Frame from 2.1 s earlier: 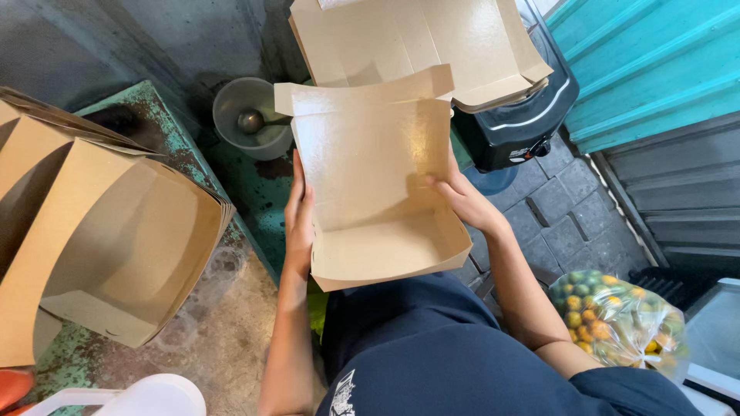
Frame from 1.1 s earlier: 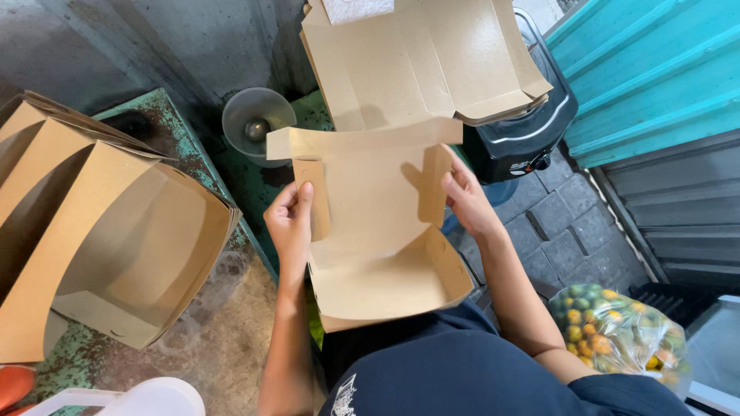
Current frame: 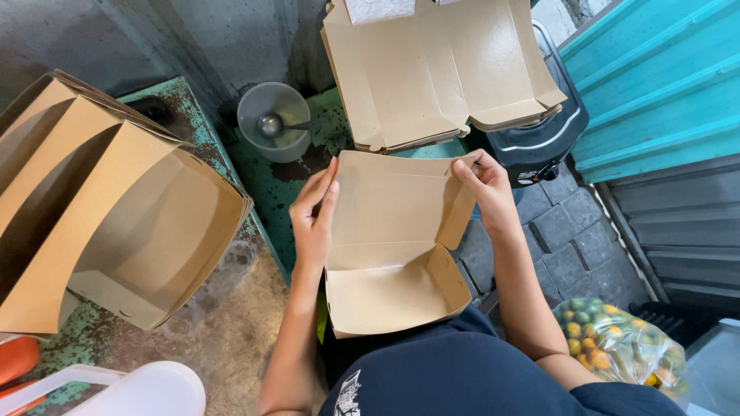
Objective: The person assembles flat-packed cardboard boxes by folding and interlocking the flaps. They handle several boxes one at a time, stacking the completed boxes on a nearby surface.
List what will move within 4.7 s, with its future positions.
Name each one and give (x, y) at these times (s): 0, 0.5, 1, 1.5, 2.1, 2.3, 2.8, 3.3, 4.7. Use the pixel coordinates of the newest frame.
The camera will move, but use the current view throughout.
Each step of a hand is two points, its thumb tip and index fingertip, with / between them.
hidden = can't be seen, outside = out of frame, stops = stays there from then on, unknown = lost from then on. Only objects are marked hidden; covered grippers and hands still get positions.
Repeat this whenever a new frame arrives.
brown cardboard food box: (393, 240) (396, 243) (412, 247) (392, 231) (394, 243) (400, 240) (383, 231) (382, 227) (354, 232)
left hand: (338, 181)/(332, 155) (339, 183)/(337, 155) (380, 197)/(384, 165) (348, 180)/(343, 181) (352, 193)/(348, 188) (365, 209)/(361, 183) (365, 207)/(366, 176) (365, 210)/(357, 181) (337, 203)/(330, 214)
right hand: (458, 164)/(458, 166) (456, 167)/(446, 161) (396, 176)/(391, 161) (396, 163)/(377, 136) (378, 184)/(370, 180) (389, 170)/(383, 163) (400, 177)/(389, 165) (383, 190)/(378, 164) (359, 227)/(362, 222)

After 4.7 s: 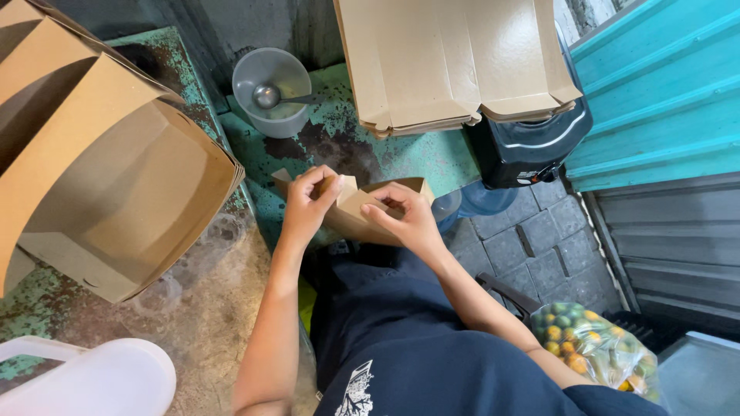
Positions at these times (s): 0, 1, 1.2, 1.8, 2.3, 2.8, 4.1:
brown cardboard food box: (358, 214) (382, 189) (386, 187) (393, 191) (390, 191) (390, 186) (385, 230)
left hand: (342, 178)/(333, 190) (369, 211)/(372, 202) (371, 213)/(376, 198) (378, 212)/(385, 189) (377, 208)/(381, 180) (376, 205)/(380, 179) (381, 203)/(349, 149)
right hand: (366, 209)/(368, 203) (379, 229)/(381, 222) (381, 229)/(384, 224) (388, 232)/(392, 224) (386, 229)/(389, 222) stops

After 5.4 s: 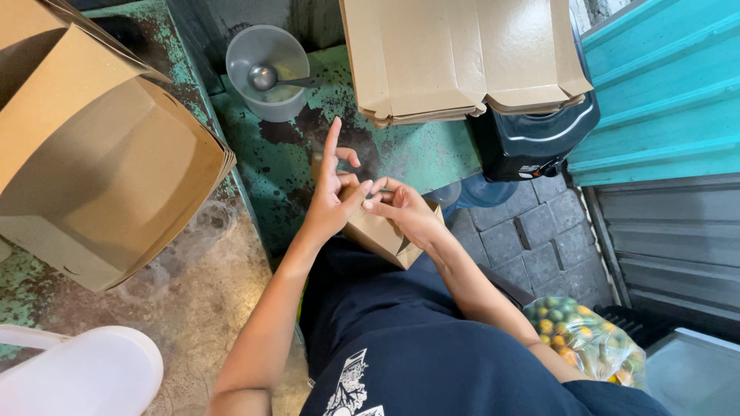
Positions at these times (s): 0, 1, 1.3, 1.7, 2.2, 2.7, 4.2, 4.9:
brown cardboard food box: (377, 226) (369, 188) (367, 197) (373, 216) (383, 215) (367, 187) (369, 214) (350, 207)
left hand: (367, 189)/(335, 124) (345, 164)/(352, 164) (379, 184)/(378, 184) (387, 187)/(384, 163) (395, 210)/(390, 197) (403, 208)/(398, 202) (384, 186)/(387, 184) (392, 191)/(394, 183)
right hand: (365, 203)/(369, 196) (449, 171)/(440, 160) (433, 171)/(422, 161) (409, 176)/(395, 173) (416, 187)/(412, 198) (413, 187)/(398, 178) (407, 219)/(398, 213) (415, 216)/(406, 206)

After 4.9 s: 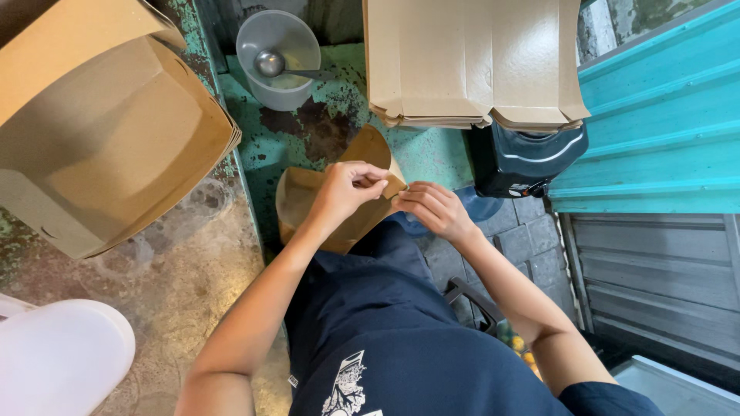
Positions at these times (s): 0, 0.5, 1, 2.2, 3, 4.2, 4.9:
brown cardboard food box: (341, 196) (323, 172) (320, 172) (332, 207) (385, 205) (88, 91) (108, 101)
left hand: (385, 183)/(386, 175) (388, 193)/(390, 189) (390, 195)/(393, 188) (385, 190)/(391, 188) (364, 180)/(346, 113) outside outside
right hand: (407, 210)/(399, 198) (403, 203)/(404, 202) (403, 200)/(405, 199) (399, 196)/(394, 190) (442, 140)/(416, 141) (189, 52)/(173, 12) outside

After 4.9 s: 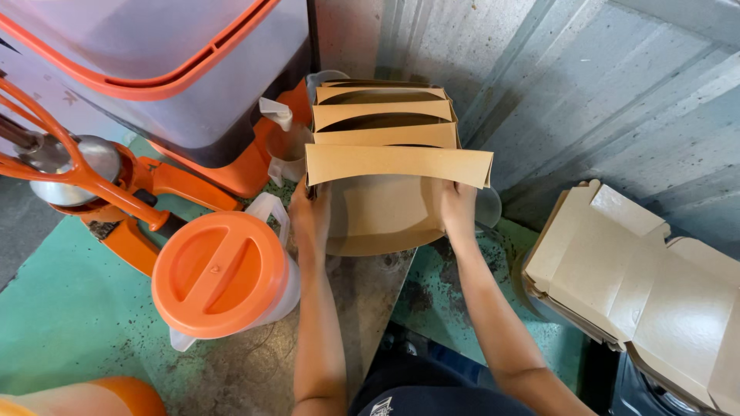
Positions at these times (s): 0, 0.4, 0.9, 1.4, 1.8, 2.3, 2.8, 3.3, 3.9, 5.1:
brown cardboard food box: (391, 194) (386, 190) (396, 186) (393, 179) (368, 175) (384, 179) (391, 188) (471, 260) (549, 209) (633, 170)
stack of folded cardboard boxes: (384, 119) (384, 119) (384, 119) (384, 119) (384, 119) (384, 119) (384, 119) (387, 152) (396, 173) (391, 217)
left hand: (325, 177)/(317, 174) (311, 166)/(301, 169) (318, 178)/(317, 171) (304, 164)/(305, 147) (298, 166)/(313, 162) (315, 171)/(311, 165) (327, 207)/(315, 181) (367, 226)/(367, 212) (393, 249)/(391, 242) (350, 294)/(359, 283)
right hand: (448, 165)/(448, 162) (444, 156)/(447, 148) (451, 147)/(454, 141) (455, 157)/(454, 149) (424, 176)/(423, 161) (443, 172)/(441, 158) (454, 211)/(458, 183) (516, 282)/(507, 258) (557, 270)/(545, 260) (599, 258)/(603, 237)

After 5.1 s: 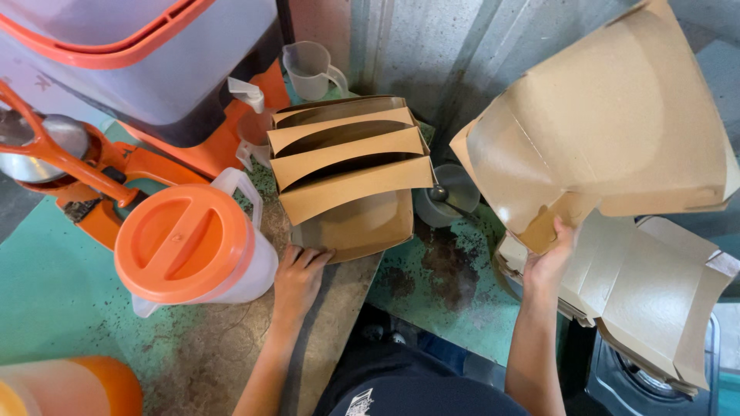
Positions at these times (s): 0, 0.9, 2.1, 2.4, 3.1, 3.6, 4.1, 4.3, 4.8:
brown cardboard food box: (590, 139) (546, 201) (364, 248) (336, 289) (332, 282) (394, 253) (372, 167) (379, 159) (379, 166)
stack of folded cardboard boxes: (349, 176) (388, 347) outside outside outside outside outside outside hidden
left hand: (321, 264)/(330, 252) outside outside outside outside outside (337, 187)/(306, 175) (342, 182)/(318, 163) (342, 144)/(342, 143)
right hand: (559, 225)/(565, 206) (485, 296)/(455, 284) (384, 256)/(372, 247) (361, 276)/(344, 270) (360, 267)/(343, 258) (429, 216)/(414, 202) (424, 184)/(415, 169) (418, 181)/(411, 143) (410, 127)/(409, 121)

